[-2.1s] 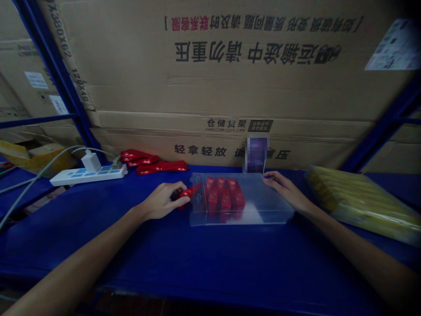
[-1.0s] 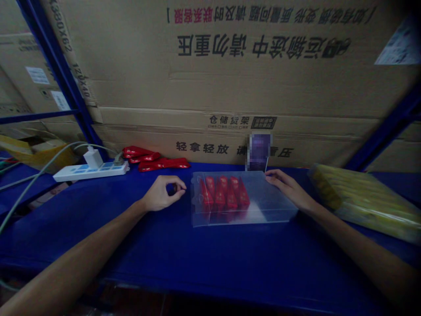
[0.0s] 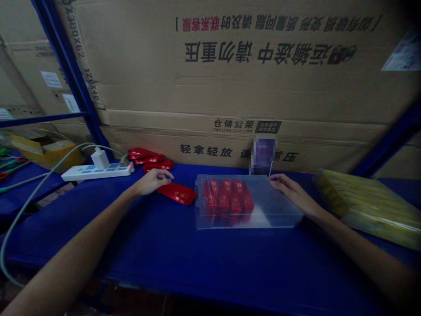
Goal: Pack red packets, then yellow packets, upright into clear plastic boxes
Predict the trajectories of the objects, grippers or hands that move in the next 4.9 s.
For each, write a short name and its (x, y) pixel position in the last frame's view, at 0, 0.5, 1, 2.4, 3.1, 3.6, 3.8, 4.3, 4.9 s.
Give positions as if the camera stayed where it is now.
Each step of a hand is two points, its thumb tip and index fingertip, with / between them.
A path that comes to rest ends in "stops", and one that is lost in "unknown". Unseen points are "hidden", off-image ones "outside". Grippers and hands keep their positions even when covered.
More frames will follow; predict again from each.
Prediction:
red packet: (178, 193) (184, 191) (197, 193) (208, 189) hidden hidden hidden hidden hidden
red packet: (157, 166) (157, 166) (157, 166) (178, 185) (185, 192) (190, 194) (191, 197) (189, 205) (188, 206)
left hand: (173, 181)/(174, 180) (184, 197)/(185, 187) (196, 210)/(185, 207) (171, 174)/(178, 170) (186, 200)/(190, 187) (187, 205)/(193, 185) (187, 207)/(194, 189) (187, 200)/(197, 189) (184, 198)/(194, 185)

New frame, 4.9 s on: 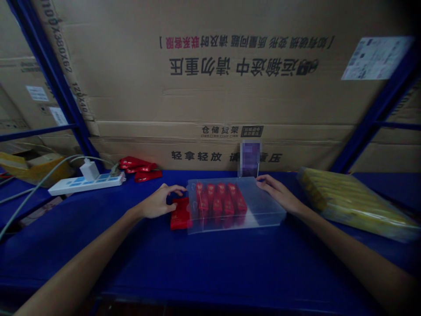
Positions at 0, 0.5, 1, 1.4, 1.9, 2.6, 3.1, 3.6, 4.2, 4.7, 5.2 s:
red packet: (181, 213) (181, 214) (182, 211) (186, 204) (192, 206) (199, 209) hidden hidden hidden hidden hidden
red packet: (148, 176) (148, 176) (148, 176) (148, 176) (148, 176) (148, 176) (149, 181) (171, 200) (176, 210) (186, 198) (190, 205)
left hand: (176, 206)/(186, 192) (179, 227)/(188, 203) (182, 225)/(193, 208) (185, 223)/(189, 193) (191, 214)/(182, 204) (147, 179)/(147, 176) (150, 185)/(151, 179) (167, 192)/(172, 194) (177, 194)/(177, 195) (184, 200)/(184, 181) (186, 200)/(189, 197)
right hand: (258, 183)/(255, 181) (258, 184)/(255, 182) (258, 184)/(255, 182) (259, 184)/(256, 182) (259, 184)/(256, 182) (258, 185)/(256, 183) (261, 180)/(259, 182) (268, 179)/(266, 182) (259, 185)/(256, 181) stops

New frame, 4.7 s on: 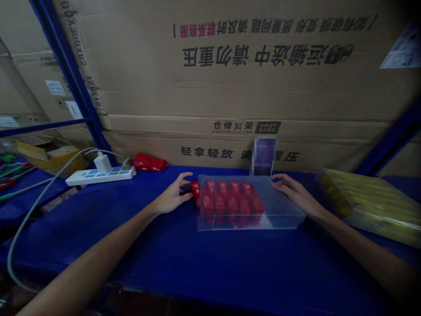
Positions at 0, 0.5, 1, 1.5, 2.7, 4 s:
red packet: (196, 193) (200, 201) (203, 195) (204, 192) hidden hidden
red packet: hidden hidden hidden (148, 161) (161, 170) (181, 197)
left hand: (193, 195)/(193, 176) (195, 196)/(199, 192) (198, 195)/(196, 183) (177, 181)/(182, 178) (162, 179)/(167, 168) (184, 190)/(185, 180)

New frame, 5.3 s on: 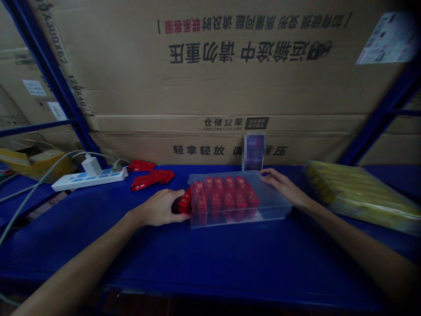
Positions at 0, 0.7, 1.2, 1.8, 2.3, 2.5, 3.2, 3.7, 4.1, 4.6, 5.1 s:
red packet: (186, 201) (193, 203) (201, 204) (201, 202) hidden hidden hidden hidden hidden hidden hidden
red packet: (143, 183) (143, 183) (143, 183) (144, 178) (177, 196) (177, 199) (181, 210) (186, 199) (186, 199) (182, 208) (188, 200)
left hand: (191, 218)/(183, 208) (191, 212)/(189, 209) (198, 216)/(194, 220) (146, 184)/(152, 174) (168, 199)/(182, 192) (166, 198)/(180, 196) (176, 201)/(187, 197) (179, 198)/(188, 186) (181, 197)/(188, 183) (179, 198)/(189, 187) (185, 195)/(187, 179)

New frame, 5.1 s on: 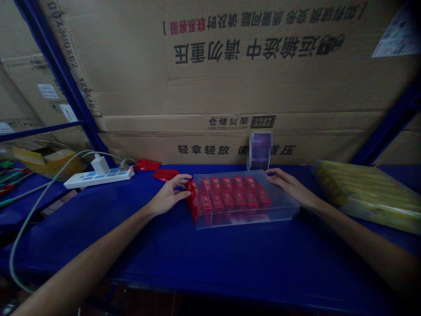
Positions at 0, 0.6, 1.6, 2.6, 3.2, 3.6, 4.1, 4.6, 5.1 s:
red packet: (193, 199) (199, 191) (200, 190) hidden hidden hidden hidden hidden hidden
red packet: (165, 175) (165, 175) (179, 186) (190, 197) (189, 199) (184, 194) (183, 199) stops
left hand: (190, 194)/(192, 178) (198, 204)/(192, 173) (173, 190)/(177, 184) (189, 188)/(189, 176) (191, 219)/(196, 178) (184, 204)/(192, 185) (182, 212)/(187, 200) (182, 212)/(188, 204) (184, 212)/(178, 210)

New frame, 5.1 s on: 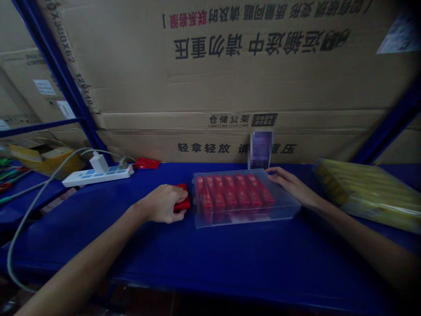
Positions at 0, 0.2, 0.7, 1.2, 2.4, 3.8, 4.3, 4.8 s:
clear plastic box: (246, 197) (246, 197) (246, 197) (246, 197) (246, 197) (245, 198) (241, 197) (222, 194)
red packet: (182, 198) (190, 198) (202, 200) (201, 200) hidden hidden hidden hidden
red packet: (147, 163) (147, 163) (147, 163) (147, 163) (180, 194) (190, 198) (194, 190) (189, 189)
left hand: (183, 210)/(177, 208) (192, 211)/(183, 211) (198, 220)/(199, 216) (159, 172)/(159, 164) (175, 183)/(182, 183) (188, 179)/(189, 184) (189, 181)/(194, 183) (185, 188)/(178, 184)
right hand: (269, 176)/(265, 173) (268, 176)/(263, 174) (269, 176)/(264, 173) (267, 175)/(262, 173) (268, 176)/(263, 173) (267, 176)/(263, 173) (265, 173)/(266, 174) (260, 201)/(244, 170)

